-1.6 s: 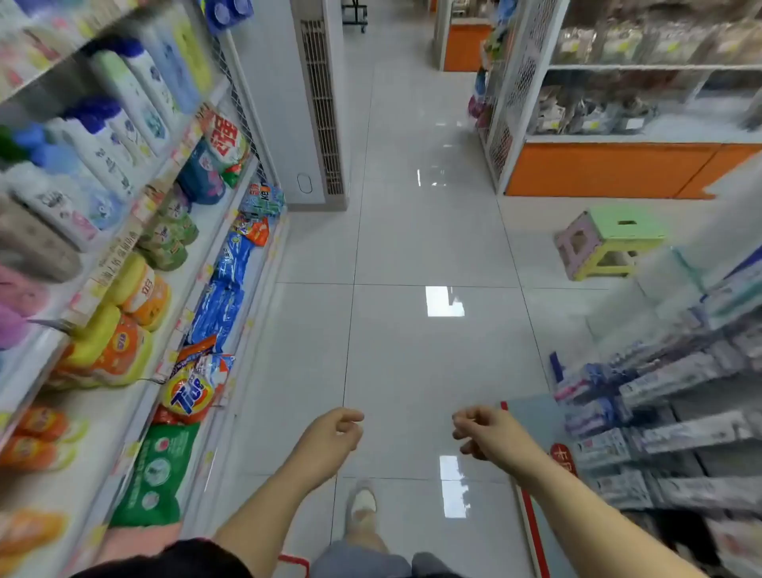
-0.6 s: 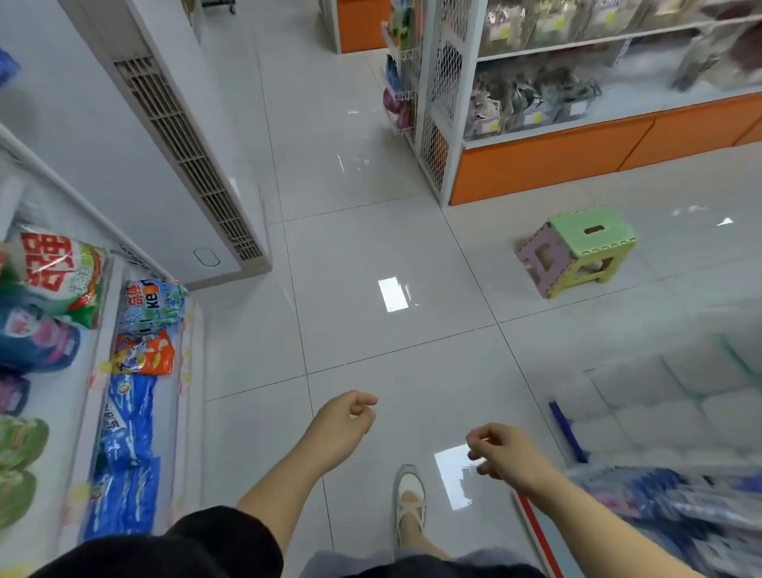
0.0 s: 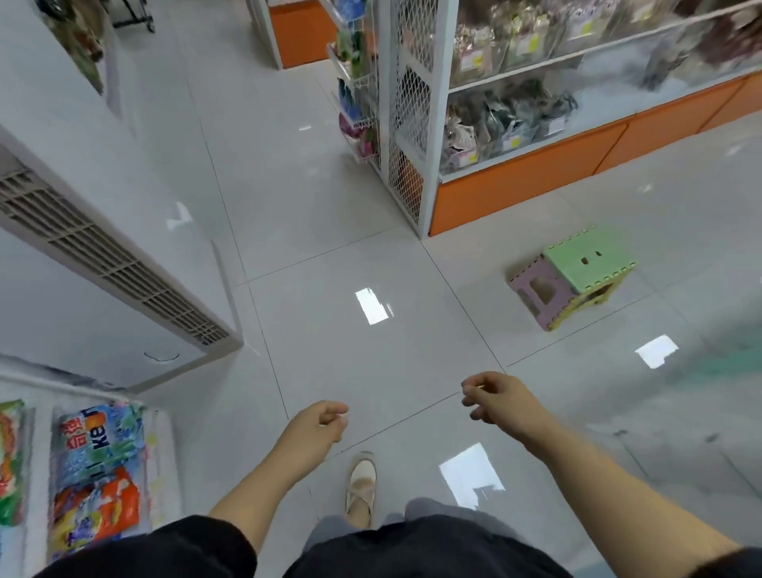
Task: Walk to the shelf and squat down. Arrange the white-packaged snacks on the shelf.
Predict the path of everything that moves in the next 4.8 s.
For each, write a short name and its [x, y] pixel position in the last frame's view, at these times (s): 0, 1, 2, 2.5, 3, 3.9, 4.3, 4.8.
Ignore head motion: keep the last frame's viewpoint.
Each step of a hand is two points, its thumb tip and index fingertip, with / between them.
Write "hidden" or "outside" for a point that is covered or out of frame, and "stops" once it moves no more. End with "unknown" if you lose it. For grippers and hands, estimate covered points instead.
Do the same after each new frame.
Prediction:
white and blue plum snack packet: hidden hidden hidden hidden hidden hidden [563, 97] [582, 89]
left hand: [344, 415]/[350, 405] [470, 178]/[472, 180] [582, 72]/[583, 78] [578, 50]/[578, 56] [611, 29]/[612, 34] [565, 93]/[566, 92] [545, 113]/[543, 117] [550, 110]/[549, 107]
right hand: [467, 389]/[462, 394] [564, 173]/[562, 174] [630, 107]/[625, 112] [643, 44]/[637, 50] [650, 32]/[645, 37] [596, 77]/[590, 79] [567, 100]/[565, 97] [586, 82]/[588, 85]

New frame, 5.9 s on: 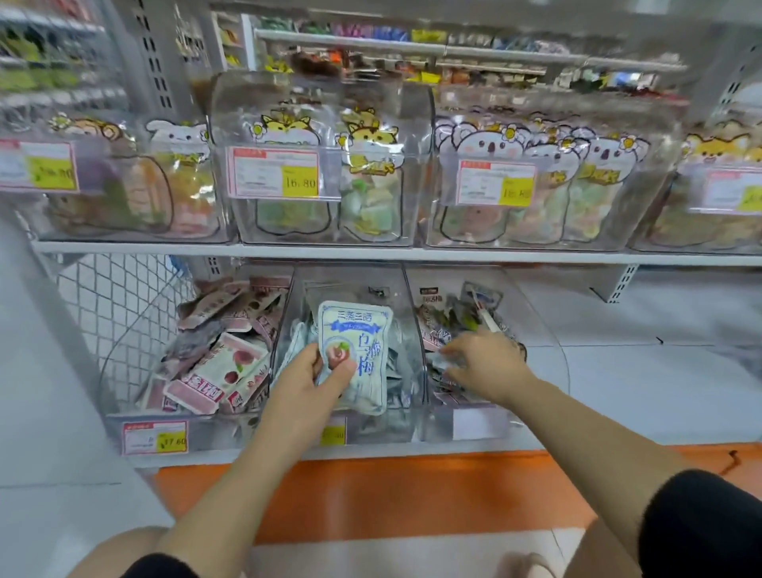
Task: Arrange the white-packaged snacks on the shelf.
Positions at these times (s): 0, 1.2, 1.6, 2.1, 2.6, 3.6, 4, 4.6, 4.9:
white and blue plum snack packet: [355, 354] [373, 312] [362, 298] [362, 298] [362, 298] [362, 298] [362, 298] hidden hidden
white and blue plum snack packet: [481, 297] [481, 297] [481, 297] [469, 307] [378, 308] [381, 335] [397, 345] stops
white and pink bayberry packet: [486, 317] [486, 317] [486, 317] [486, 317] [486, 317] [477, 310] [421, 322] [370, 327] [369, 331]
white and pink bayberry packet: [466, 399] [466, 399] [466, 399] [466, 399] [466, 399] [466, 399] [466, 399] [466, 399] [488, 395]
left hand: [353, 357]/[342, 377] [367, 336]/[373, 304] [383, 334]/[384, 313] [373, 334]/[379, 320] [367, 328]/[363, 283] [380, 337]/[383, 311] [421, 343]/[394, 294] [368, 330]/[366, 314] [365, 330]/[363, 315]
right hand: [442, 361]/[436, 342] [466, 314]/[461, 304] [465, 292]/[482, 272] [481, 295]/[477, 301] [400, 312]/[392, 311] [497, 319]/[490, 319] [449, 340]/[445, 332] [451, 442]/[429, 399] [440, 399]/[481, 391]

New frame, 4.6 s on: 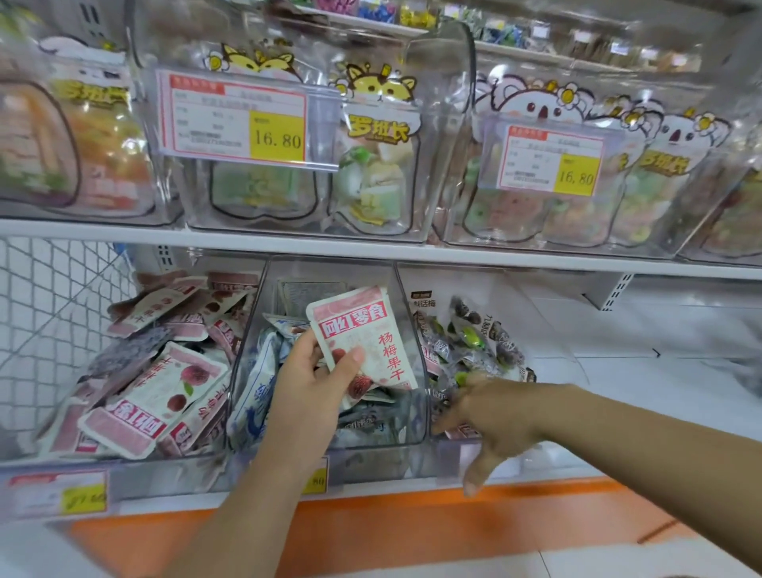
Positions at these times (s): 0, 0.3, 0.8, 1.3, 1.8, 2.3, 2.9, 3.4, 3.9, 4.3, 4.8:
white and pink bayberry packet: [362, 342] [360, 347] [363, 345] [335, 354] [315, 331] [308, 310] [317, 308] [291, 322] [35, 368] [3, 344] [30, 332]
white and pink bayberry packet: [462, 430] [499, 424] [504, 381] [384, 350] [367, 349] [357, 326] [363, 321] [344, 338] [110, 367] [39, 347] [39, 347]
white and pink bayberry packet: [430, 345] [430, 345] [430, 345] [430, 345] [430, 345] [430, 345] [423, 336] [445, 322] [176, 356] [185, 311] [198, 315]
left hand: [360, 348]/[358, 327] [356, 347]/[354, 327] [351, 342]/[362, 325] [352, 335]/[373, 332] [364, 351]/[344, 321] [352, 325]/[335, 300] [361, 324]/[344, 299] [336, 342]/[318, 305] [110, 376]/[61, 346] [47, 360]/outside [60, 361]/outside
right hand: [459, 488]/[428, 426] [448, 436]/[492, 421] [525, 358]/[524, 371] [423, 375]/[407, 385] [413, 357]/[405, 356] [414, 326]/[420, 331] [413, 369]/[409, 310] [457, 304]/[463, 315] [211, 363]/[219, 358] [205, 305]/[204, 279] [229, 364]/[242, 346]

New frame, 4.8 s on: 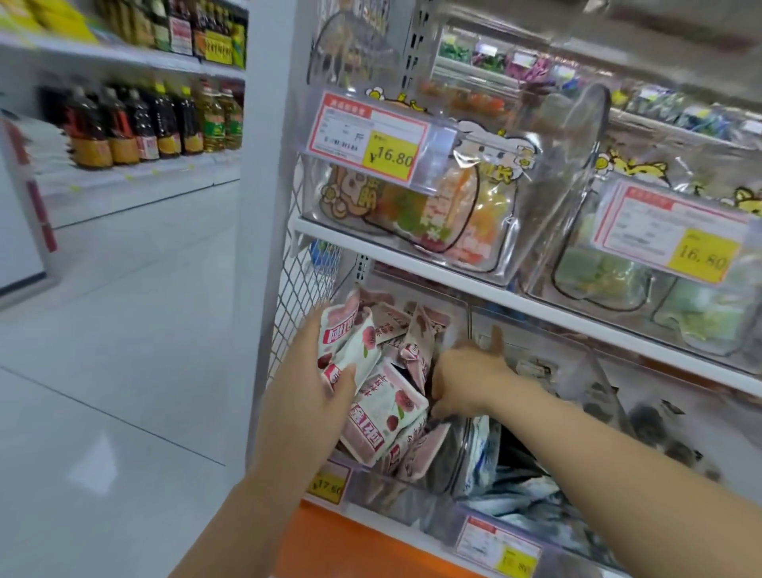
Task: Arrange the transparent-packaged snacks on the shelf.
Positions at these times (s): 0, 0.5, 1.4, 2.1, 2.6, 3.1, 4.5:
white and pink bayberry packet: [336, 330] [406, 373] [344, 431] [344, 431] [344, 431] [344, 431] hidden
white and pink bayberry packet: [358, 350] [410, 403] [390, 414] stops
clear packet with green plum picture: hidden [459, 362] [368, 360] [304, 332] [292, 327] [302, 333] [659, 483]
clear packet of dark plums: [355, 360] [355, 360] [355, 360] [355, 360] [348, 357] [387, 336] [757, 486]
left hand: [353, 362]/[335, 302] [389, 395]/[412, 336] [358, 356]/[335, 307] [308, 337]/[284, 297] [301, 336]/[279, 298] [303, 338]/[277, 313] [552, 430]/[558, 413]
right hand: [436, 402]/[445, 387] [495, 357]/[471, 347] [415, 348]/[406, 330] [400, 336]/[383, 326] [353, 361]/[372, 347] [389, 338]/[400, 305] [674, 498]/[694, 433]

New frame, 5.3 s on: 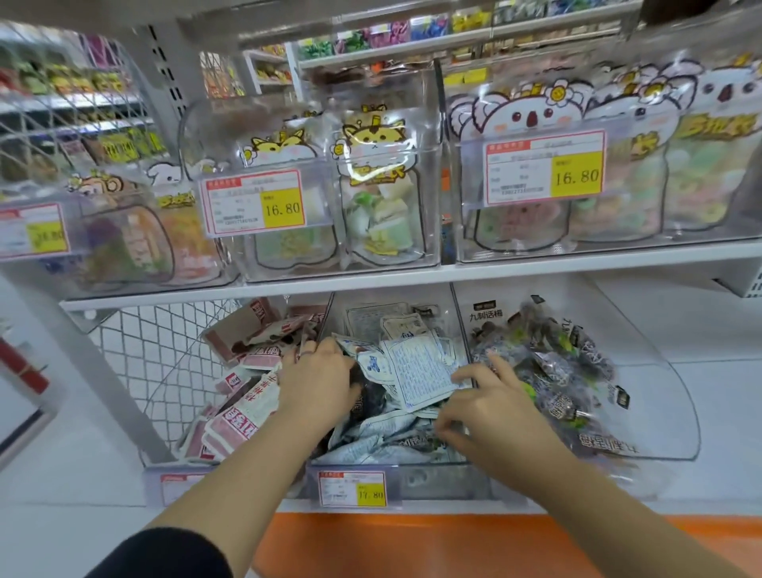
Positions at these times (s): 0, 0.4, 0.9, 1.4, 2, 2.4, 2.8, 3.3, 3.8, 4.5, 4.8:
white and blue plum snack packet: [419, 369] [419, 369] [419, 369] [419, 369] [419, 369] [419, 369] [409, 409] [505, 426] stops
clear packet with green plum picture: hidden [430, 385] [506, 352] [510, 371] stops
clear packet with green plum picture: hidden hidden [360, 380] [349, 335] [585, 353] [558, 350] [569, 338] [569, 338] [569, 338] [569, 338] hidden
clear packet with green plum picture: hidden hidden hidden hidden hidden hidden [428, 318] [428, 318] [420, 308] [528, 351] [569, 335]
left hand: [362, 378]/[352, 361] [354, 343]/[353, 355] [338, 341]/[342, 357] [293, 330]/[309, 326] [458, 329]/[473, 325] [452, 327]/[444, 304] [427, 371]/[424, 336] [440, 330]/[425, 315] [400, 298]/[398, 309] [481, 310]/[512, 300] [513, 354]/[524, 326]
right hand: [434, 438]/[436, 441] [462, 371]/[462, 380] [545, 349]/[539, 348] [560, 357]/[571, 344] [584, 349]/[604, 313] [520, 365]/[518, 322] [470, 390]/[471, 324] [468, 394]/[467, 324] [470, 395]/[471, 323] [526, 373]/[522, 345] [603, 354]/[599, 340]

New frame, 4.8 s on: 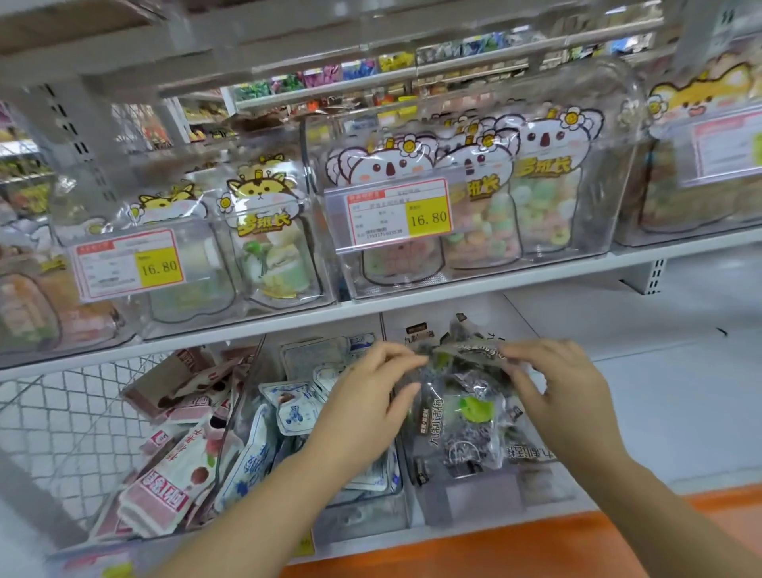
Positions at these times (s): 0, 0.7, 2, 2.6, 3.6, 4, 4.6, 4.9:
clear packet with green plum picture: [458, 423] [458, 423] [458, 423] [459, 433] [461, 395] [462, 413] [581, 358] [621, 352]
clear packet with green plum picture: [467, 355] [457, 365] [428, 408] [377, 386] [443, 385] [451, 410] [576, 355] [615, 349]
left hand: [421, 379]/[432, 350] [419, 375]/[420, 343] [431, 408]/[430, 373] [376, 382]/[370, 362] [463, 387]/[436, 365] [468, 445]/[461, 351] [477, 390]/[482, 367] [540, 431]/[557, 427]
right hand: [504, 367]/[498, 355] [474, 394]/[462, 360] [482, 378]/[480, 358] [463, 452]/[447, 385] [479, 393]/[482, 386] [490, 441]/[477, 345] [562, 376]/[574, 351] [604, 367]/[625, 336]

